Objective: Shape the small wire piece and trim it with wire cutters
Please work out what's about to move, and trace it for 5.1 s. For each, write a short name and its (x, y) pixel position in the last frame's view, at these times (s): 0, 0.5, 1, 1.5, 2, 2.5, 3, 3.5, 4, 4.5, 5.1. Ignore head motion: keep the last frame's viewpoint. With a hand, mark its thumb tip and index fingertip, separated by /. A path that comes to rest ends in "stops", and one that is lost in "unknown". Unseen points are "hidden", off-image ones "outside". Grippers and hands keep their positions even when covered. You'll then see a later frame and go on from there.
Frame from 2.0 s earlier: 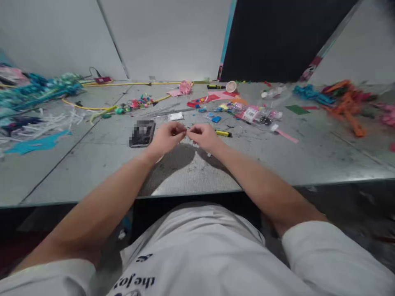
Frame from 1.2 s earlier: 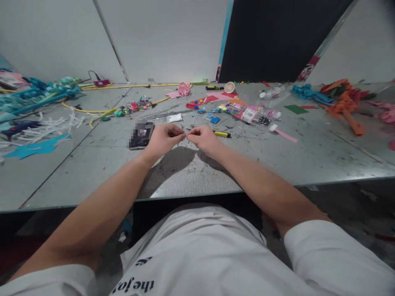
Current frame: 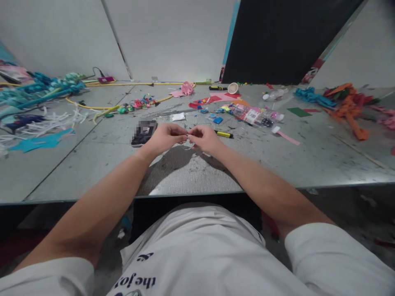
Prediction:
right hand: (185, 137)/(188, 136) (186, 137)/(189, 138) (187, 135)/(190, 134) (187, 134)/(191, 133) (186, 132)/(191, 134) (187, 137)/(191, 138) (184, 138)/(191, 139) (189, 140)/(190, 139) (188, 142)/(192, 141) (192, 140)/(192, 141) (193, 140)/(193, 142)

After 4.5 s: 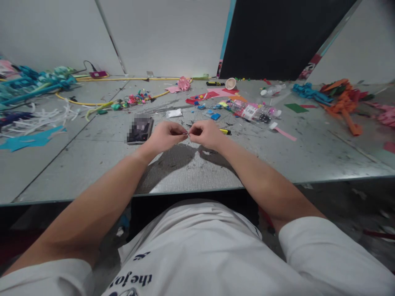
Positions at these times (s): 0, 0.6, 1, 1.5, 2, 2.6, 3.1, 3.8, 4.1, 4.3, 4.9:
small silver wire piece: (188, 134) (188, 133) (188, 136) (186, 128) (183, 131) (181, 125) stops
left hand: (189, 137)/(186, 137) (188, 137)/(186, 137) (188, 139)/(187, 140) (188, 128)/(183, 130) (189, 128)/(185, 127) (191, 126)/(188, 127) (191, 128)/(187, 128) (187, 127)/(184, 125) stops
right hand: (190, 137)/(190, 138) (191, 136)/(190, 138) (191, 139)/(192, 140) (190, 128)/(189, 129) (188, 129)/(187, 130) (187, 126)/(190, 128) (185, 127)/(185, 129) (185, 124)/(186, 127) (185, 124)/(185, 126) (184, 125)/(184, 127) (182, 124)/(185, 129)

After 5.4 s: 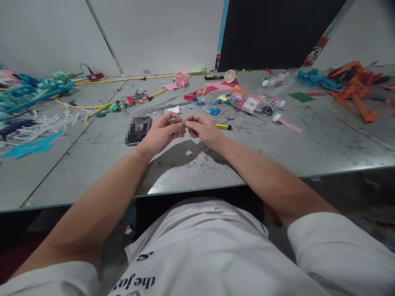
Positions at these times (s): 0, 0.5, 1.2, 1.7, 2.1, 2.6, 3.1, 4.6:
small silver wire piece: (180, 125) (182, 126) (179, 121) (180, 122) (181, 123) (180, 122) (180, 122) (162, 111)
left hand: (186, 125)/(180, 121) (188, 132)/(181, 126) (185, 122)/(178, 122) (187, 124)/(179, 122) (187, 124)/(180, 119) (187, 124)/(180, 119) (186, 123)/(180, 119) (168, 113)/(160, 114)
right hand: (181, 120)/(185, 125) (182, 130)/(188, 132) (183, 122)/(184, 123) (183, 122)/(185, 125) (181, 122)/(186, 126) (179, 121)/(185, 125) (182, 120)/(186, 125) (196, 129)/(193, 114)

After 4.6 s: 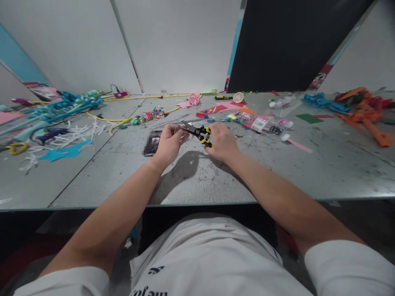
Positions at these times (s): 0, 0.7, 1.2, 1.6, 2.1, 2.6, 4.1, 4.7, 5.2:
right hand: (208, 145)/(206, 131) (207, 147)/(206, 135) (208, 146)/(207, 134) (208, 146)/(206, 131) (209, 147)/(206, 133) (211, 148)/(205, 133) (207, 149)/(202, 136) (207, 148)/(202, 134) (208, 150)/(204, 141)

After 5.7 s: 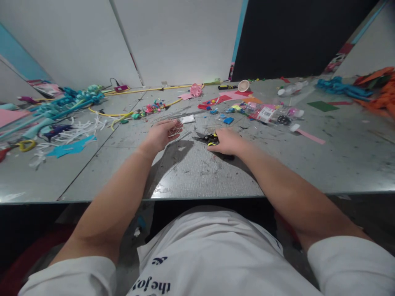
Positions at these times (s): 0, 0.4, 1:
small silver wire piece: (175, 130) (191, 137) (195, 138)
left hand: (178, 120)/(176, 122) (193, 130)/(194, 132) (194, 138)/(190, 138)
right hand: (208, 148)/(214, 140) (200, 135)/(202, 137) (195, 137)/(200, 140)

